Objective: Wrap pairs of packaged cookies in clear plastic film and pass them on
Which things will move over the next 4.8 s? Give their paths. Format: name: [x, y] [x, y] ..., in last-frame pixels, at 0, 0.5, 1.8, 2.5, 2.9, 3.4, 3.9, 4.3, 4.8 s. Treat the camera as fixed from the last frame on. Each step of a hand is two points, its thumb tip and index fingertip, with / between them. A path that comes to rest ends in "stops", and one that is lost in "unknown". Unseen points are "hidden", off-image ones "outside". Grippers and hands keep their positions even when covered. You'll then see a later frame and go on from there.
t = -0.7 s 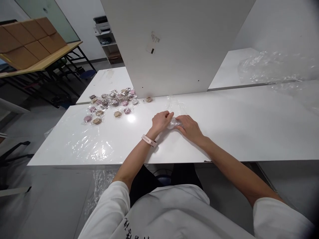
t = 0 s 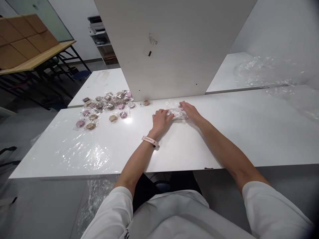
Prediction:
film-wrapped cookie bundle: [177, 114] [198, 114] hidden hidden hidden hidden hidden hidden hidden
clear plastic film sheet: [301, 101] [301, 101] [259, 129] [149, 149] [173, 139] [182, 140] [182, 140] [182, 140] [186, 141]
packaged pink cookie: [123, 115] [123, 115] [123, 115] [123, 115] [134, 121] [152, 131] [176, 144] [178, 148] [178, 148]
left hand: [173, 114]/[170, 111] [164, 109]/[167, 110] [166, 111]/[167, 110] [131, 131]/[131, 131] [132, 117]/[127, 112] [127, 120]/[127, 116] [178, 145]/[179, 138] [161, 176]/[169, 158] [163, 163]/[160, 164]
right hand: [181, 103]/[178, 105] [194, 112]/[192, 112] [184, 152]/[181, 142] [188, 145]/[183, 143] [205, 129]/[212, 131] [158, 149]/[153, 139] [191, 115]/[185, 111] [215, 153]/[211, 141] [194, 169]/[190, 169]

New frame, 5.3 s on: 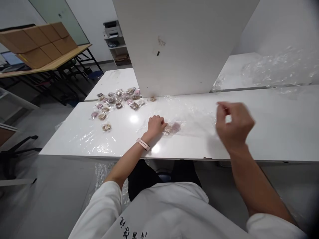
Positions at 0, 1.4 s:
packaged tan cookie: [168, 129] [171, 122]
left hand: [165, 123]/[163, 126] [166, 125]/[170, 122]
right hand: [209, 112]/[204, 108] [182, 125]/[179, 122]

